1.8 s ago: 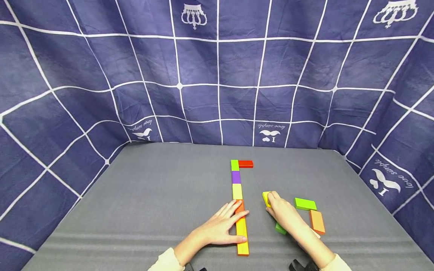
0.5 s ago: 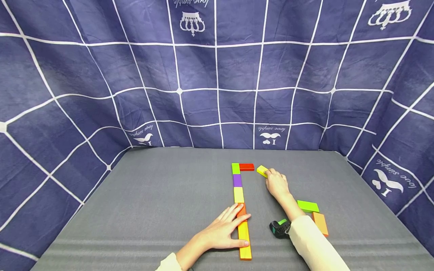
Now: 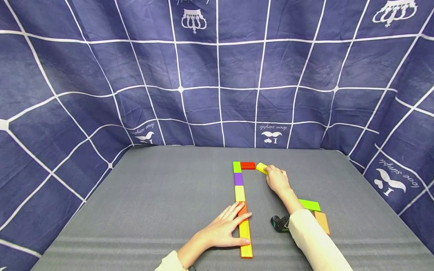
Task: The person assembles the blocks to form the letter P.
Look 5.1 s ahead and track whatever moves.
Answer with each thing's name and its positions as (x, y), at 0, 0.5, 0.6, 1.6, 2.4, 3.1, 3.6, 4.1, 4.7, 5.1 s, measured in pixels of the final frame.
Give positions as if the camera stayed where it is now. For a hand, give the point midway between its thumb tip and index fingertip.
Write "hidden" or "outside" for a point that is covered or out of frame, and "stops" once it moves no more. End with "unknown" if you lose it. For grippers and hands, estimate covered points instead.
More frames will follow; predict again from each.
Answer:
long lime green block: (309, 205) (309, 205) (309, 205) (309, 205) (305, 204) (292, 203) (280, 200) (276, 195) (274, 191) (275, 187)
right hand: (266, 174) (265, 175) (265, 175) (284, 175) (303, 212) (293, 214) (280, 208) (275, 204) (275, 198) (276, 193)

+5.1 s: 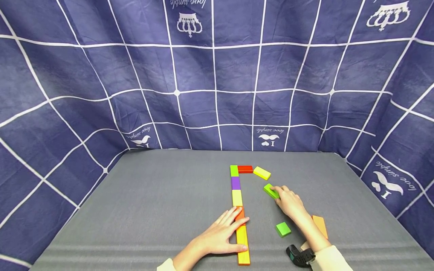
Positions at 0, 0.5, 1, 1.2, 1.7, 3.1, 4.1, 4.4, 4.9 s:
light orange rectangular block: (320, 227) (320, 227) (320, 227) (320, 227) (320, 227) (317, 225) (290, 214) stops
right hand: (274, 197) (274, 192) (273, 189) (273, 188) (274, 189) (317, 233) (290, 219) stops

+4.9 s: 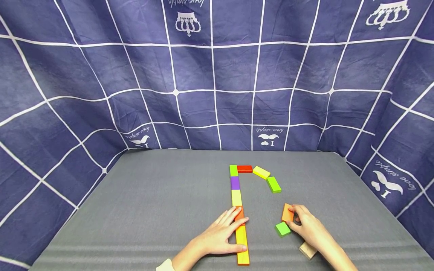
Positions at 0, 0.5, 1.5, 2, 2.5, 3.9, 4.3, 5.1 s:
light orange rectangular block: (288, 213) (282, 209) (273, 200) stops
small green square block: (283, 229) (283, 229) (283, 229) (283, 229) (282, 229) (248, 207) stops
right hand: (288, 219) (282, 214) (272, 202) (277, 203) (281, 229) (246, 211) (250, 210) (309, 250)

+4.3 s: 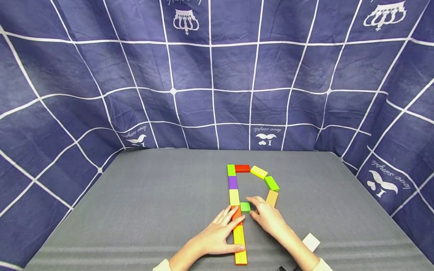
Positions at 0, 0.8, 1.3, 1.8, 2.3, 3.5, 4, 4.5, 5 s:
pale wooden block: (311, 243) (307, 246) (288, 235) (269, 220) (261, 210) (260, 206) stops
right hand: (247, 210) (307, 249) (289, 245) (269, 229) (261, 218) (273, 198) (273, 192) stops

